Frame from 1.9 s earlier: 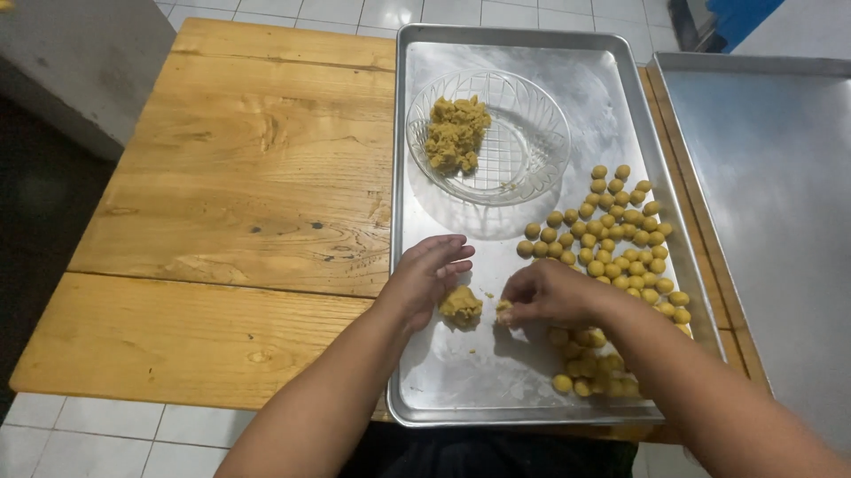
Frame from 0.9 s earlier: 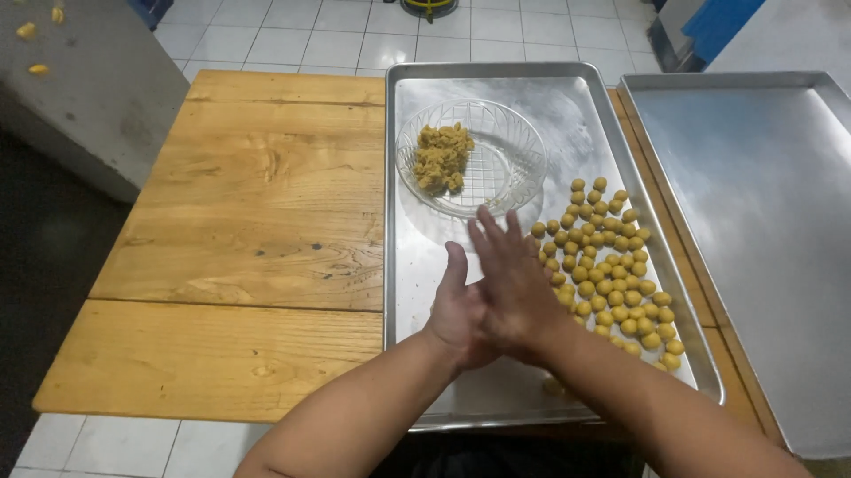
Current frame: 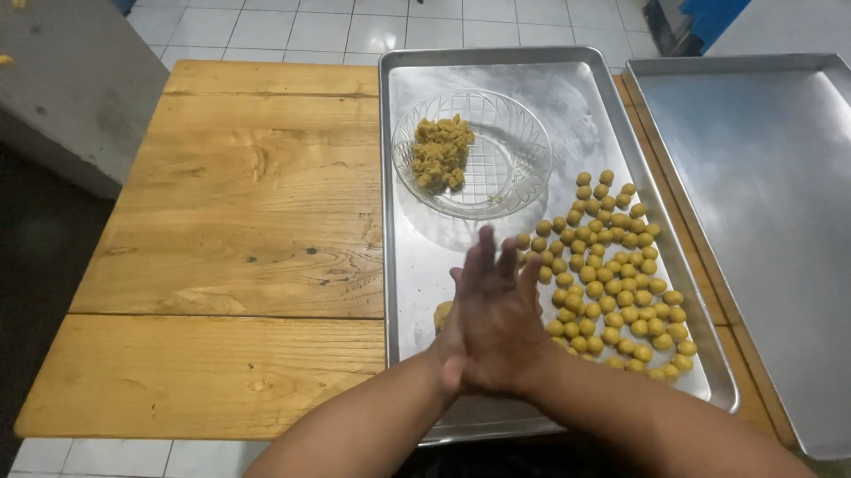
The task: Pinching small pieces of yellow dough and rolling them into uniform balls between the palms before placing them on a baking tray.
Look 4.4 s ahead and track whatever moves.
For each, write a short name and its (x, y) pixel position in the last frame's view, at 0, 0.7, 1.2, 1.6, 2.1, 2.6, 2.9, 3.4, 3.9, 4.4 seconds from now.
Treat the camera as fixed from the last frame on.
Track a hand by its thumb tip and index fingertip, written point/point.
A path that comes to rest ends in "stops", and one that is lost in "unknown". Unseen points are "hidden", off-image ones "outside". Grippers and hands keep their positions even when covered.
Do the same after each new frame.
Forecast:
left hand: (433, 263)/(535, 260) (428, 272)/(514, 260) (428, 266)/(536, 270) (426, 267)/(523, 259) (437, 262)/(533, 267) (425, 258)/(517, 252) (427, 258)/(519, 238) (434, 268)/(511, 229) (435, 263)/(527, 258) (439, 262)/(537, 260)
right hand: (450, 373)/(478, 252) (473, 391)/(494, 279) (479, 388)/(504, 271) (453, 422)/(467, 291) (453, 427)/(466, 295) (459, 382)/(470, 260) (510, 324)/(507, 228) (487, 309)/(509, 216) (475, 327)/(505, 220) (480, 322)/(508, 222)

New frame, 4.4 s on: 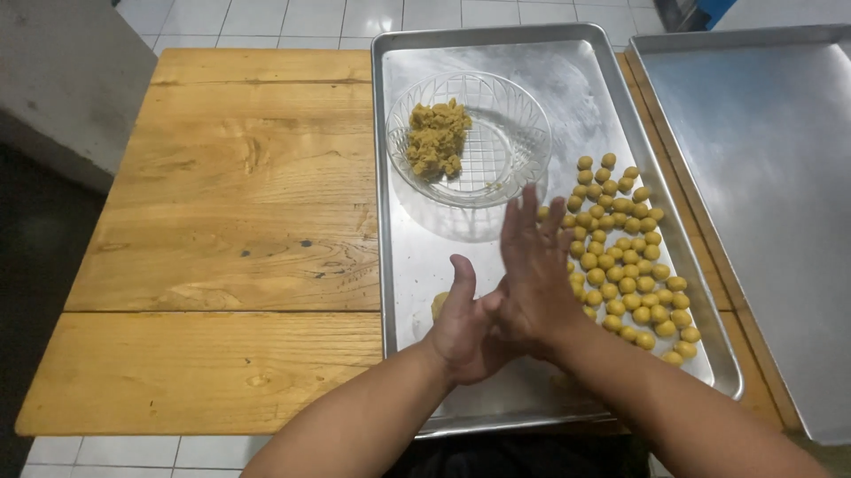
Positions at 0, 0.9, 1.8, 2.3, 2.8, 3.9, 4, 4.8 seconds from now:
small yellow dough ball: hidden (530, 297) (591, 148) stops
small yellow dough ball: hidden hidden hidden hidden hidden (471, 304) (465, 302) (420, 285)
left hand: (437, 251)/(540, 248) (539, 301)/(550, 288) (593, 116)/(578, 123) (534, 187)/(530, 189) (443, 260)/(455, 251) (460, 245)/(495, 251) (477, 248)/(513, 256) (351, 234)/(439, 207)
right hand: (481, 313)/(509, 209) (630, 261)/(634, 247) (653, 272)/(648, 250) (645, 268)/(649, 248) (478, 328)/(471, 290) (480, 316)/(472, 293) (478, 316)/(466, 309) (474, 334)/(454, 305)

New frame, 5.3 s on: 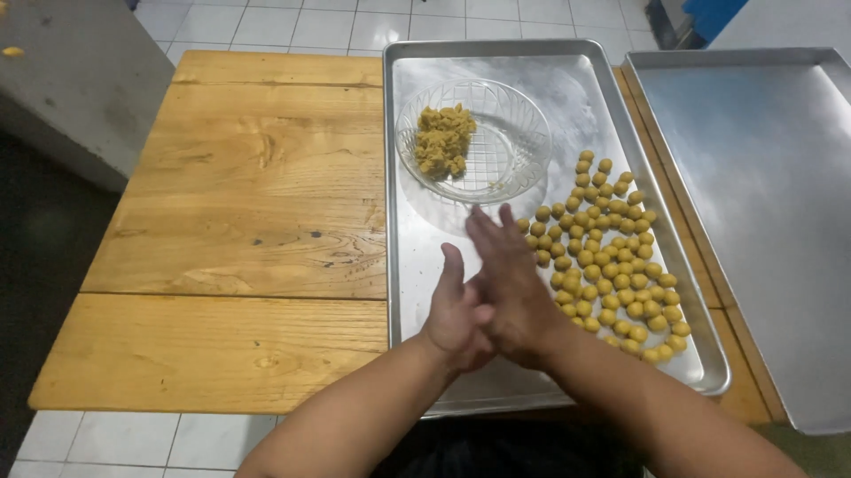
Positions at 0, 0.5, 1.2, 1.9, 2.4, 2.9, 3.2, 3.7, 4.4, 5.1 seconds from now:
left hand: (434, 273)/(497, 234) (422, 344)/(453, 237) (440, 252)/(543, 258) (431, 256)/(516, 251) (455, 296)/(529, 263) (463, 304)/(516, 254) (447, 253)/(544, 258) (446, 254)/(547, 261) (462, 207)/(538, 191) (447, 196)/(548, 209)
right hand: (496, 325)/(476, 233) (451, 378)/(446, 267) (480, 331)/(513, 225) (511, 324)/(501, 226) (471, 321)/(515, 230) (476, 352)/(509, 242) (502, 339)/(539, 236) (497, 327)/(528, 226) (474, 249)/(501, 164) (484, 296)/(488, 206)

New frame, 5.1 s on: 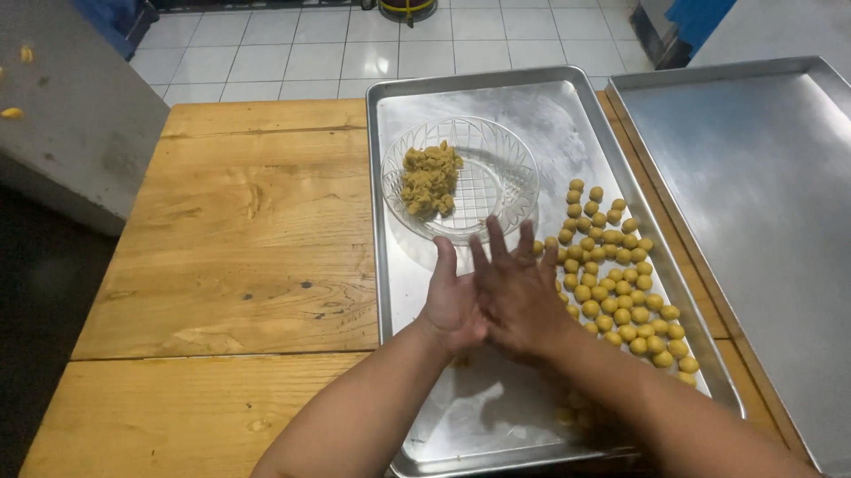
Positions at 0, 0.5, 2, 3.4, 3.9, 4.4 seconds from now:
small yellow dough ball: hidden hidden (587, 200) (603, 179) stops
left hand: (427, 235)/(528, 243) (429, 243)/(515, 241) (586, 179)/(574, 192) (449, 260)/(452, 254) (450, 263)/(456, 260) (448, 255)/(455, 251)
right hand: (470, 336)/(469, 242) (461, 358)/(460, 265) (685, 247)/(654, 242) (489, 361)/(471, 315) (471, 340)/(459, 327) (501, 362)/(492, 352)

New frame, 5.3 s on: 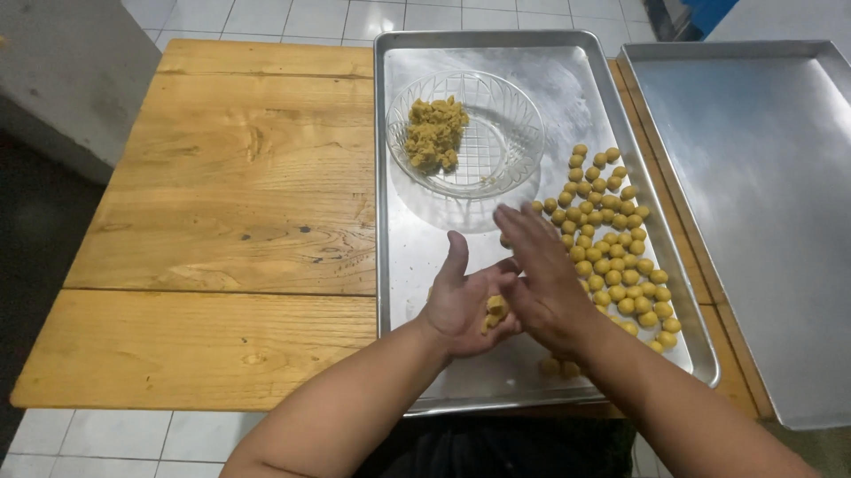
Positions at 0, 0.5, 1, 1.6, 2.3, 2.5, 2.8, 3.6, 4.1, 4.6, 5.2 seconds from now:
small yellow dough ball: (495, 311) hidden hidden hidden hidden hidden hidden hidden hidden hidden (506, 286)
left hand: (440, 225)/(543, 247) (443, 263)/(519, 237) (423, 307)/(474, 228) (429, 236)/(528, 251) (426, 230)/(540, 248) (431, 235)/(525, 247) (434, 237)/(544, 256) (433, 248)/(530, 249) (433, 240)/(526, 254) (458, 230)/(527, 258) (517, 268)/(528, 265)
right hand: (496, 288)/(494, 226) (452, 301)/(483, 211) (437, 362)/(462, 243) (436, 380)/(458, 262) (470, 299)/(508, 196) (427, 377)/(447, 254) (481, 304)/(515, 201) (451, 377)/(463, 269) (443, 368)/(454, 267) (453, 346)/(460, 252) (659, 251)/(639, 244)

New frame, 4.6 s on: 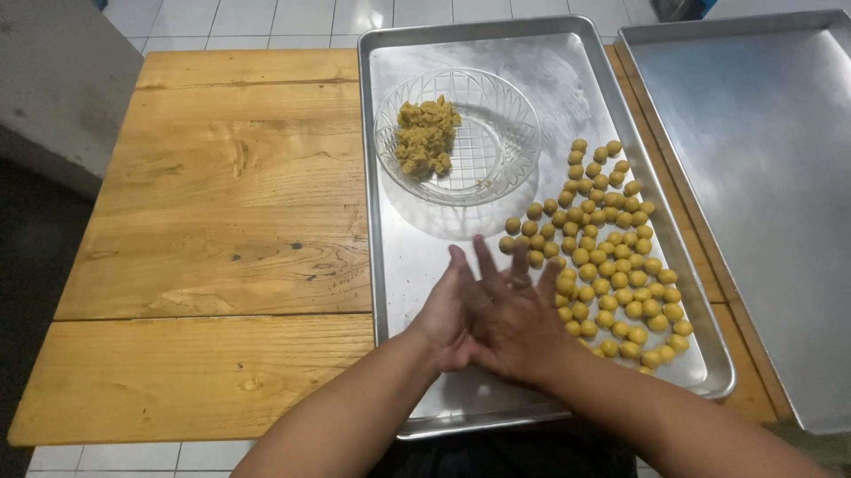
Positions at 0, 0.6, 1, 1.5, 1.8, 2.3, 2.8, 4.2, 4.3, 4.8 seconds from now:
small yellow dough ball: hidden (508, 293) (568, 200) (596, 142) stops
left hand: (453, 239)/(528, 264) (518, 274)/(530, 269) (569, 198)/(564, 197) (601, 121)/(588, 142) (584, 140)/(577, 146) (460, 231)/(474, 230) (433, 245)/(436, 238) (488, 272)/(523, 277) (480, 273)/(515, 279) (405, 248)/(445, 236)
right hand: (454, 364)/(457, 263) (668, 248)/(646, 242) (680, 256)/(656, 249) (654, 274)/(637, 263) (649, 274)/(632, 262) (566, 322)/(558, 300) (473, 322)/(456, 308) (479, 335)/(478, 332) (479, 332)/(477, 330) (481, 315)/(472, 311)

